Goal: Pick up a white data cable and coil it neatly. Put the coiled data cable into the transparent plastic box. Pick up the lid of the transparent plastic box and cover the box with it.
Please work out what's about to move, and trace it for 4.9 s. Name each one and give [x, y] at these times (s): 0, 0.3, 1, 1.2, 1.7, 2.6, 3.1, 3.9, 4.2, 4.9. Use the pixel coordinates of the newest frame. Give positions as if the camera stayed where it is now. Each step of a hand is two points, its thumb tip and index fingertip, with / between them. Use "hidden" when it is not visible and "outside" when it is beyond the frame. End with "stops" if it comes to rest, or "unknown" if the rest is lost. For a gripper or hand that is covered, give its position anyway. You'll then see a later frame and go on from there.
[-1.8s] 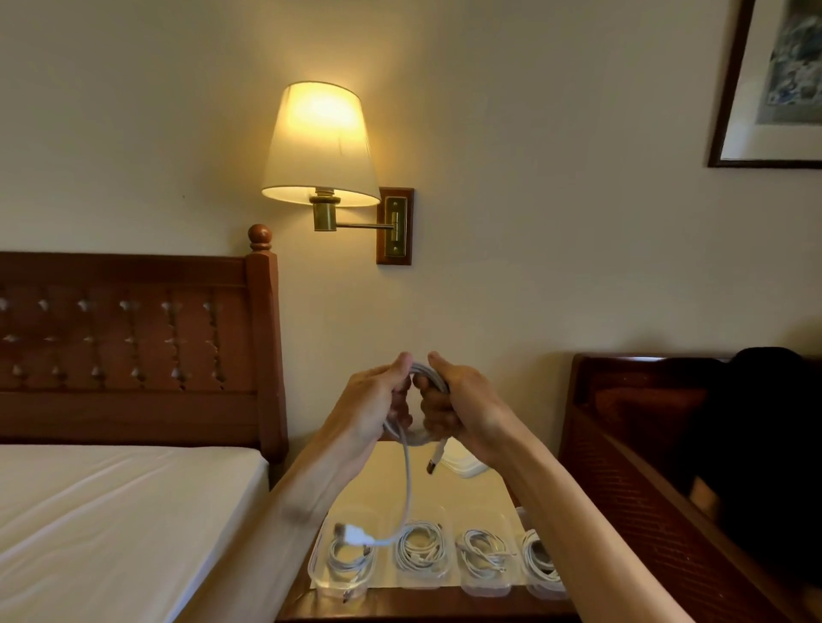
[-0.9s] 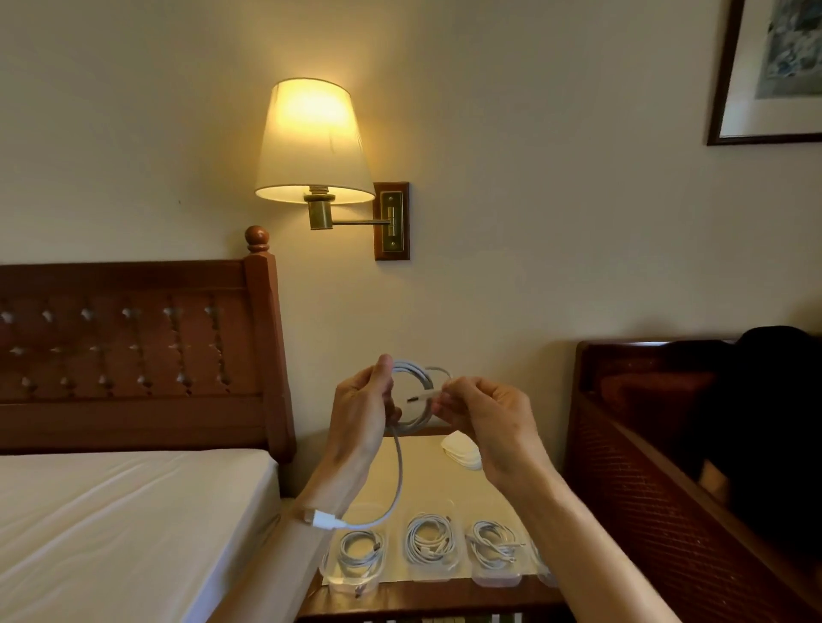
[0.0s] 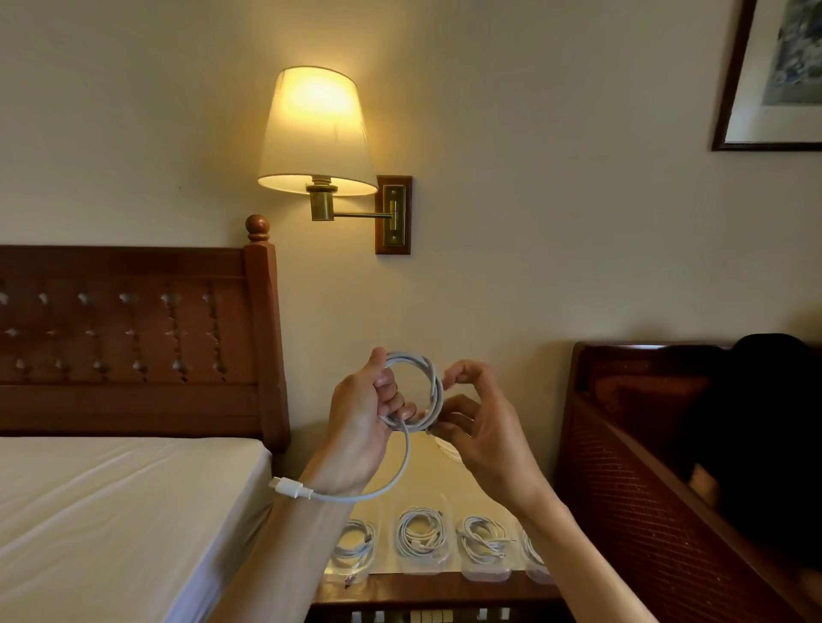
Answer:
white data cable: [411, 392] [402, 391] [408, 400] [409, 400] [418, 410] [421, 436] [374, 505] [344, 535] [363, 528] [363, 528]
left hand: [380, 348]/[380, 381] [372, 354]/[376, 384] [378, 362]/[374, 398] [376, 361]/[376, 397] [387, 387]/[400, 374] [375, 403]/[378, 410] [319, 514]/[324, 513] [323, 529]/[332, 527] [327, 523]/[337, 522] [335, 517]/[344, 522]
right hand: [436, 424]/[447, 383] [430, 440]/[433, 396] [467, 405]/[462, 418] [454, 411]/[445, 421] [443, 378]/[411, 386] [442, 409]/[419, 412] [376, 487]/[374, 475] [347, 548]/[334, 536] [372, 494]/[364, 489] [449, 452]/[453, 441]

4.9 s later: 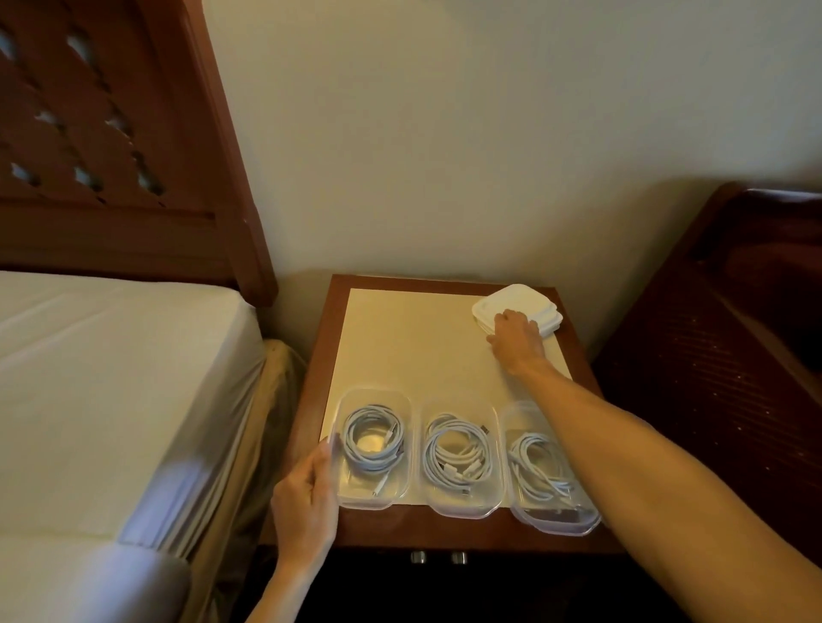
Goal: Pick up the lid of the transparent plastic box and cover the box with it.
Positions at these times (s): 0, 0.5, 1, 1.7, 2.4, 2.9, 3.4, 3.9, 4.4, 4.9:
transparent plastic box: [374, 450] [374, 450] [374, 450] [374, 450] [374, 450] [374, 450] [374, 450] [347, 469] [339, 457] [339, 457]
white plastic lid: [514, 307] [502, 286] [426, 340] [372, 439] [365, 446] [340, 448] [338, 449] [344, 451] [338, 440] [338, 440]
white plastic lid: hidden hidden [518, 322] [518, 322] [518, 322] [518, 322] [518, 322] [518, 322] [510, 322] [506, 337]
left hand: [335, 440]/[348, 447] [313, 436]/[317, 418] [392, 372]/[394, 365] [337, 410]/[338, 409] [333, 414]/[334, 397] [311, 414]/[305, 386] [338, 416]/[322, 387] [372, 400]/[360, 370] [382, 408]/[377, 377] [384, 409]/[379, 374]
right hand: [492, 331]/[499, 316] [495, 304]/[500, 291] [477, 367]/[471, 352] [417, 435]/[418, 422] [395, 465]/[403, 405] [366, 433]/[377, 389] [352, 436]/[371, 388] [473, 340]/[471, 328] [498, 347]/[505, 336] [498, 356]/[503, 349]

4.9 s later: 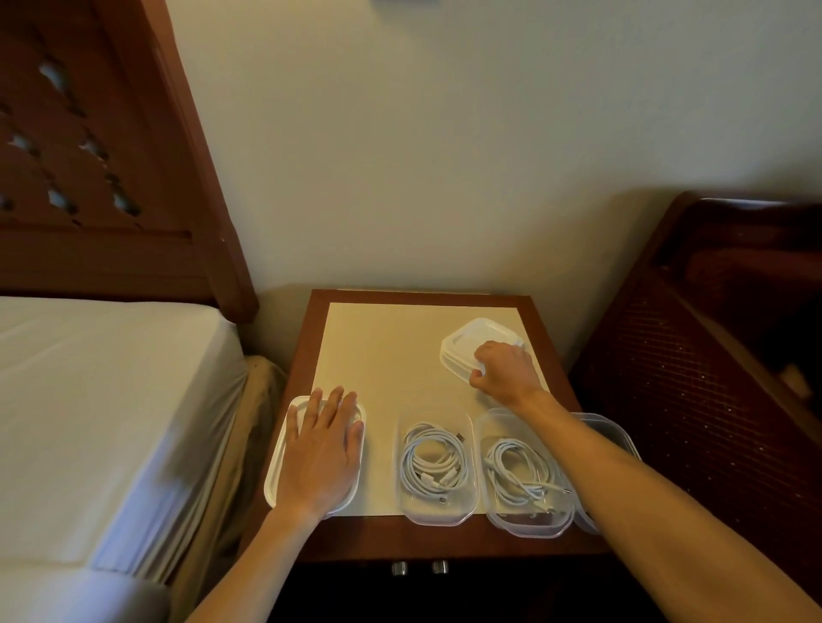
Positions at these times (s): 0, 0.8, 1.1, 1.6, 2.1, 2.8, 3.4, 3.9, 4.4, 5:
transparent plastic box: [437, 465] [437, 465] [437, 465] [437, 465] [437, 465] [437, 465] [418, 474] stops
white plastic lid: [480, 346] [490, 336] [468, 389] [439, 462] [433, 461] [436, 459] [418, 457] stops
white plastic lid: hidden [488, 362] [488, 362] [488, 362] [488, 362] [488, 362] [482, 359] [489, 335] [542, 416] [528, 470]
left hand: [358, 420]/[355, 386] [423, 382]/[420, 377] [416, 378]/[434, 383] [409, 433]/[406, 408] [412, 437]/[410, 392] [399, 435]/[406, 393] [443, 449]/[428, 407] [451, 439]/[430, 402] [499, 399]/[504, 373] [493, 454]/[492, 424]
right hand: [473, 364]/[479, 357] [513, 371]/[512, 364] [508, 412]/[512, 396] [468, 466]/[470, 437] [451, 448]/[457, 401] [455, 432]/[452, 398] [470, 392]/[472, 369] [495, 345]/[499, 339] [581, 424]/[598, 401] [552, 455]/[551, 421]

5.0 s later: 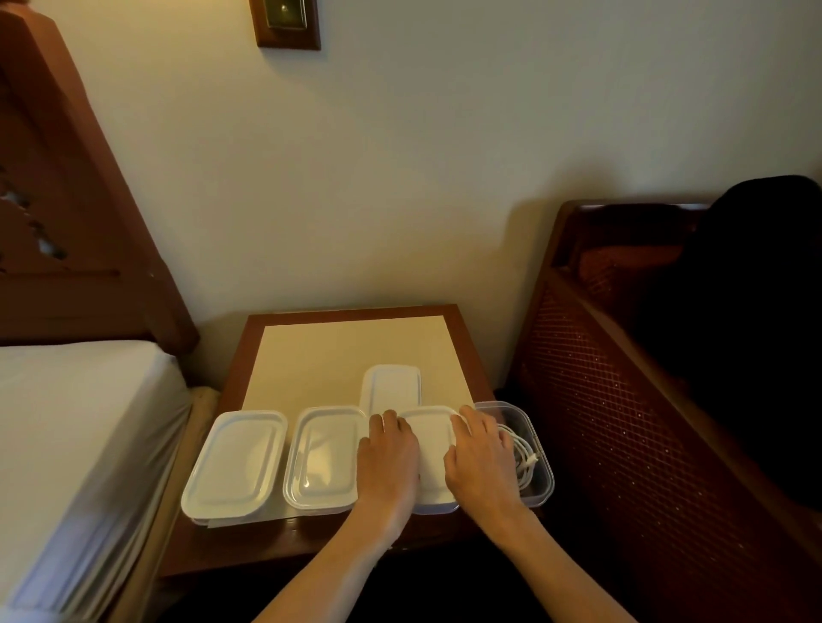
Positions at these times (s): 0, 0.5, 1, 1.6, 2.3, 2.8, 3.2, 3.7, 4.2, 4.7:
transparent plastic box: [433, 473] [433, 473] [433, 473] [428, 473] [414, 468] stops
white plastic lid: [432, 456] [427, 456] [428, 456] [428, 457] [414, 453] stops
white plastic lid: [392, 389] [392, 389] [392, 389] [392, 389] [385, 388] [402, 377] [416, 343] [502, 383] [514, 446] [515, 448]
left hand: [400, 445]/[401, 419] [407, 440]/[400, 404] [394, 424]/[397, 393] [356, 440]/[348, 405] [357, 444]/[349, 409] [357, 443]/[349, 408] [360, 446]/[351, 412] [473, 361]/[484, 385] [477, 406]/[468, 379] [481, 418]/[487, 392]
right hand: [452, 440]/[454, 410] [444, 441]/[440, 407] [452, 429]/[441, 394] [394, 450]/[393, 409] [385, 389]/[419, 377] [433, 369]/[438, 361] [431, 324]/[447, 309] [473, 426]/[474, 393] [533, 423]/[525, 427] [537, 433]/[535, 413]

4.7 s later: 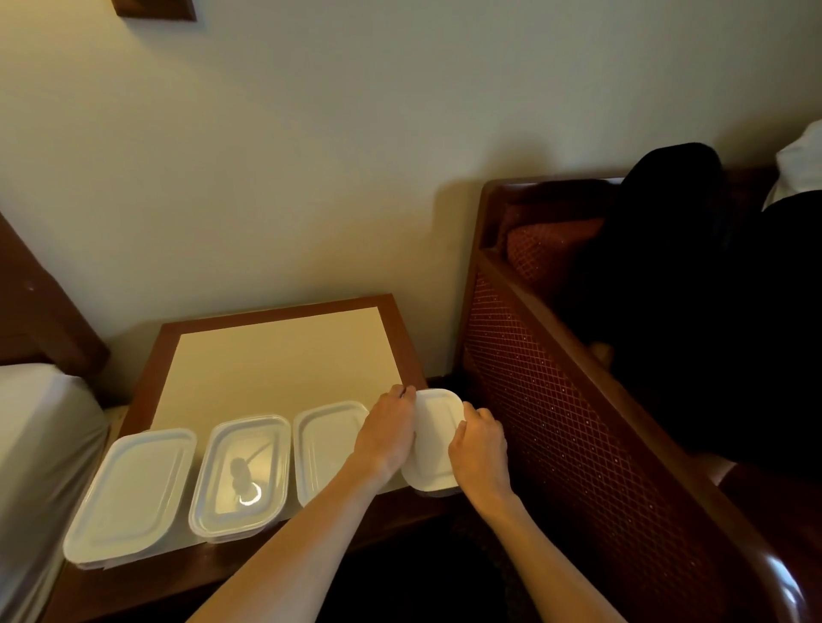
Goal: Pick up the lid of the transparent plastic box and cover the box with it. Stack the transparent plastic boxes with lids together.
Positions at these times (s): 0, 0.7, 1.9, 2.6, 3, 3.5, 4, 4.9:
transparent plastic box: [136, 514] [136, 514] [136, 514] [136, 514] [136, 514] [126, 518] [147, 535] [97, 584]
transparent plastic box: [243, 492] [243, 492] [243, 492] [243, 492] [243, 492] [226, 499] [160, 477] [5, 596]
transparent plastic box: [434, 455] [434, 455] [434, 455] [410, 454] [407, 460] stops
white plastic lid: [131, 495] [131, 495] [131, 495] [131, 495] [131, 495] [140, 491] [189, 493] hidden
white plastic lid: [242, 475] [242, 475] [242, 475] [242, 475] [242, 475] [241, 474] [216, 432] [204, 469]
white plastic lid: [434, 439] [423, 436] [422, 438] [409, 438] stops
left hand: [406, 411]/[413, 383] [397, 419]/[398, 387] [402, 419]/[398, 389] [358, 434]/[357, 398] [340, 428]/[334, 401] [103, 494]/[88, 477] [158, 505]/[155, 498] [157, 518]/[158, 487]
right hand: [464, 420]/[463, 399] [442, 417]/[443, 391] [438, 399]/[428, 392] [389, 428]/[392, 389] [401, 420]/[404, 387] [225, 543]/[221, 492] [209, 512]/[189, 465] [315, 515]/[310, 447]

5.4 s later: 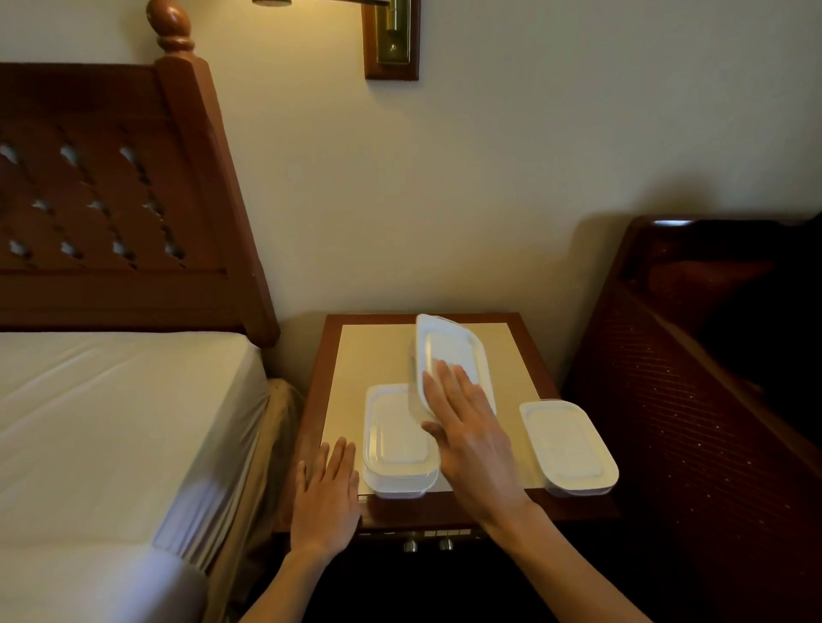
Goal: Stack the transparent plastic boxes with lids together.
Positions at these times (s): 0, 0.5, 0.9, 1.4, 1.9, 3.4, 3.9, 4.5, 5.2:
transparent plastic box: [401, 479] [401, 479] [401, 479] [401, 479] [401, 479] [401, 479] [401, 479] [389, 450] [374, 370]
transparent plastic box: [401, 455] [401, 455] [401, 455] [401, 455] [401, 455] [401, 455] [401, 455] [388, 427] [371, 347]
transparent plastic box: [453, 388] [404, 428] [402, 437] [402, 437] [402, 437] [402, 437] [402, 437] [390, 416] [374, 352]
transparent plastic box: [568, 460] [568, 460] [568, 460] [500, 397] [398, 407] [402, 409] [405, 410] [390, 394] [374, 340]
white plastic lid: [455, 366] [404, 405] [400, 408] [400, 408] hidden hidden hidden hidden hidden
white plastic lid: [569, 444] [569, 444] [569, 444] [500, 369] [396, 383] [402, 385] [406, 385] [390, 374] [374, 322]
left hand: [358, 467]/[349, 434] [363, 468]/[352, 437] [360, 471]/[351, 435] [358, 468]/[353, 435] [347, 456]/[341, 433] [363, 350]/[361, 348] [338, 368]/[359, 383] [353, 438]/[356, 432] [357, 391]/[345, 394]
right hand: [426, 430]/[425, 372] [383, 492]/[378, 431] [483, 405]/[525, 372] [454, 370]/[511, 341] [347, 371]/[415, 333] [436, 356]/[439, 362] [459, 467]/[467, 462] [438, 447]/[439, 451] [420, 383]/[414, 404]

